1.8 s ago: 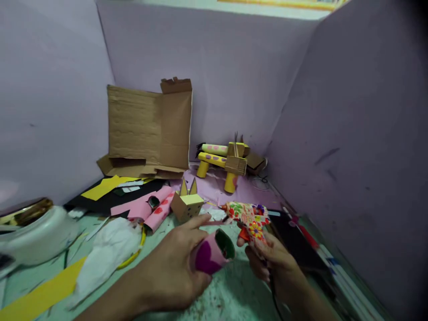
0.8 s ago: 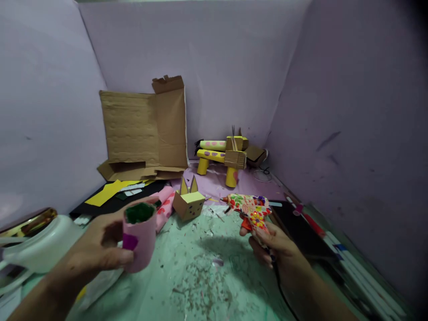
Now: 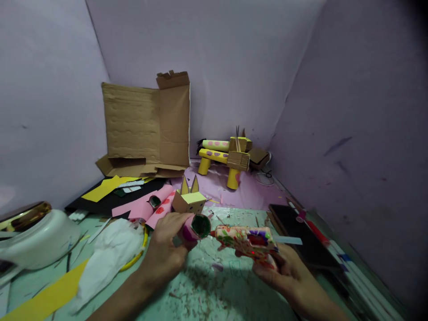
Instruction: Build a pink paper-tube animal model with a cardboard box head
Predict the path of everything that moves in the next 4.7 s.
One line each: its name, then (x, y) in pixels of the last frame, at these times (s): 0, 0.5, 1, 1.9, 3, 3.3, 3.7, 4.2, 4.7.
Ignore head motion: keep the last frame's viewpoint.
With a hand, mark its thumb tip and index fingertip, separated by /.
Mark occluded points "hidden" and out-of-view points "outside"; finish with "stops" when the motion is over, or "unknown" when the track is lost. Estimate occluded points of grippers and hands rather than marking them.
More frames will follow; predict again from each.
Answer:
pink paper tube with purple heart: (195, 230) (195, 228) (195, 227) (198, 231) (201, 237) (201, 236) (201, 235) (199, 231) (196, 229)
left hand: (191, 236)/(197, 220) (189, 236)/(195, 217) (187, 236)/(195, 217) (190, 240)/(197, 220) (185, 247)/(202, 224) (186, 244)/(200, 222) (186, 242)/(200, 222) (186, 238)/(197, 219) (191, 235)/(192, 220)
right hand: (252, 264)/(241, 252) (248, 265)/(242, 263) (249, 259)/(240, 257) (248, 255)/(243, 258) (247, 262)/(241, 263) (247, 265)/(239, 265) (243, 270)/(240, 270) (246, 269)/(240, 267) (246, 266)/(242, 267)

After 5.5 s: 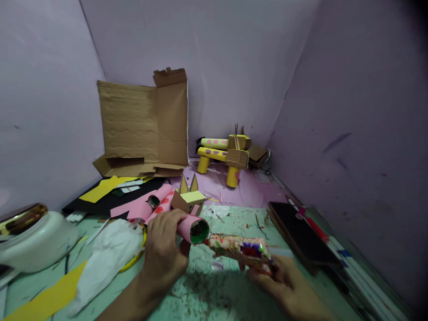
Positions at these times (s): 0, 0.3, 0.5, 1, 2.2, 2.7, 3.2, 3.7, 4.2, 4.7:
pink paper tube with purple heart: (192, 229) (194, 230) (195, 231) (191, 228) (194, 233) (201, 237) (201, 238) (182, 228) (187, 232) (208, 236)
colorful patterned glue gun: (241, 248) (240, 250) (240, 250) (242, 247) (248, 240) (249, 239) (247, 242) (252, 214) (235, 204) (231, 199)
left hand: (183, 233)/(187, 219) (181, 233)/(188, 219) (183, 233)/(189, 219) (183, 230)/(186, 217) (187, 235)/(191, 223) (191, 240)/(198, 225) (191, 240)/(198, 225) (190, 234)/(182, 216) (195, 242)/(190, 222) (215, 246)/(205, 222)
right hand: (244, 269)/(240, 270) (242, 271)/(239, 272) (240, 274)/(239, 275) (246, 268)/(248, 273) (247, 261)/(245, 262) (247, 262)/(247, 265) (247, 264)/(251, 273) (252, 230)/(248, 222) (237, 215)/(241, 205) (210, 271)/(209, 224)

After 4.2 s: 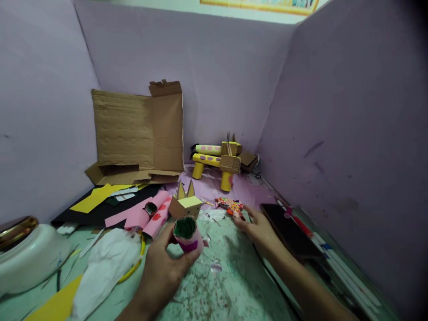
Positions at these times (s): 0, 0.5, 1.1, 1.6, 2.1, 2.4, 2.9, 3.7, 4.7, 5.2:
pink paper tube with purple heart: (188, 236) (208, 238) (245, 211) (247, 214) (242, 218) (241, 218) (233, 225) (220, 236) (217, 239) (225, 239)
cardboard box animal head with ears: (186, 207) (186, 207) (186, 207) (186, 207) (186, 207) (186, 207) (188, 205) (193, 201) (210, 209) (214, 210)
left hand: (196, 245)/(189, 226) (215, 247)/(203, 226) (191, 227)/(187, 222) unknown
right hand: (233, 217)/(236, 207) (211, 272)/(209, 226) (245, 221)/(244, 208) (245, 225)/(245, 209) (241, 227)/(241, 208) (240, 229)/(239, 209) (231, 238)/(229, 214) (218, 253)/(215, 229) (216, 256)/(213, 230) (222, 251)/(217, 230)

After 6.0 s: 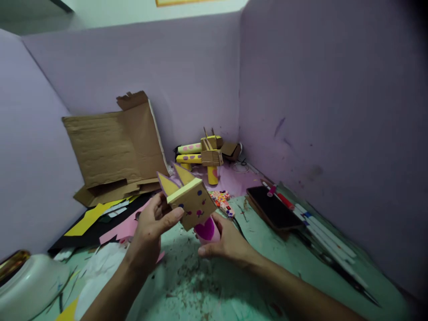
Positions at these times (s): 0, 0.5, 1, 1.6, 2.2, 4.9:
pink paper tube with purple heart: (207, 231) (213, 229) (215, 234) (203, 234) (202, 240) hidden
cardboard box animal head with ears: (191, 202) (195, 205) (197, 209) (179, 207) (180, 208) (205, 225)
left hand: (184, 207)/(180, 188) (201, 211)/(185, 182) (201, 221)/(193, 188) (185, 216)/(183, 180) (188, 214)/(184, 183) (210, 242)/(211, 225)
right hand: (197, 255)/(198, 222) (202, 242)/(205, 228) (205, 243)/(208, 239) (202, 246)/(195, 212) (199, 242)/(199, 221) (213, 251)/(213, 197)

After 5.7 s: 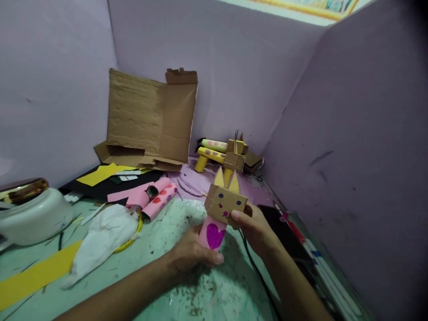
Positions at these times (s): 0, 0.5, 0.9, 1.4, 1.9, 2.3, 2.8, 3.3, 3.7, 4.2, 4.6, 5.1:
pink paper tube with purple heart: (213, 235) (212, 238) (211, 240) (225, 248) (209, 225) (214, 231) (214, 232) (216, 230) (217, 222) (219, 213) (213, 200) (178, 181)
cardboard box animal head with ears: (225, 204) (225, 208) (226, 208) (215, 210) (197, 188) (205, 196) (204, 198) (208, 199) (207, 181) (216, 172) (203, 161) (157, 154)
left hand: (224, 263)/(219, 243) (222, 262)/(218, 252) (224, 263)/(218, 255) (217, 228)/(216, 200) (193, 200)/(192, 180) (204, 213)/(203, 187) (203, 220)/(207, 196) (210, 222)/(211, 192) (209, 193)/(206, 183) (219, 178)/(216, 173) (200, 164)/(200, 165) (159, 161)/(160, 160)
right hand: (231, 213)/(226, 198) (231, 219)/(224, 203) (232, 223)/(224, 203) (222, 231)/(225, 190) (204, 261)/(199, 214) (200, 253)/(206, 233) (203, 250)/(209, 235) (203, 244)/(209, 230) (213, 254)/(204, 212) (234, 216)/(212, 212) (229, 229)/(212, 210) (248, 266)/(237, 269)

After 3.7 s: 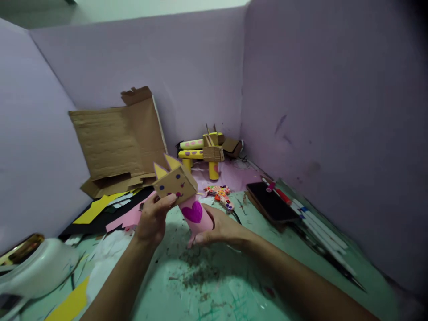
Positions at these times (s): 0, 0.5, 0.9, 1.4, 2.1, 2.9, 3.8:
pink paper tube with purple heart: (197, 217) (194, 209) (184, 199) (154, 194) (118, 197) (177, 209) (193, 238)
colorful patterned glue gun: (219, 194) (219, 194) (219, 194) (219, 194) (219, 194) (219, 193) (227, 184)
cardboard box animal head with ears: (175, 185) (182, 174) (170, 168) (130, 176) (83, 188) (156, 194) (183, 207)
narrow pink paper strip: (188, 234) (188, 234) (188, 234) (188, 234) (178, 225) hidden hidden
left hand: (177, 195)/(177, 186) (182, 179)/(184, 174) (165, 173)/(170, 173) (132, 182)/(135, 180) (84, 195)/(90, 188) (155, 198)/(158, 193) (182, 207)/(184, 211)
right hand: (194, 245)/(186, 212) (205, 207)/(191, 209) (202, 219)/(191, 207) (220, 244)/(217, 250) (193, 224)/(191, 226) (217, 195)/(229, 202) (224, 200)/(228, 203)

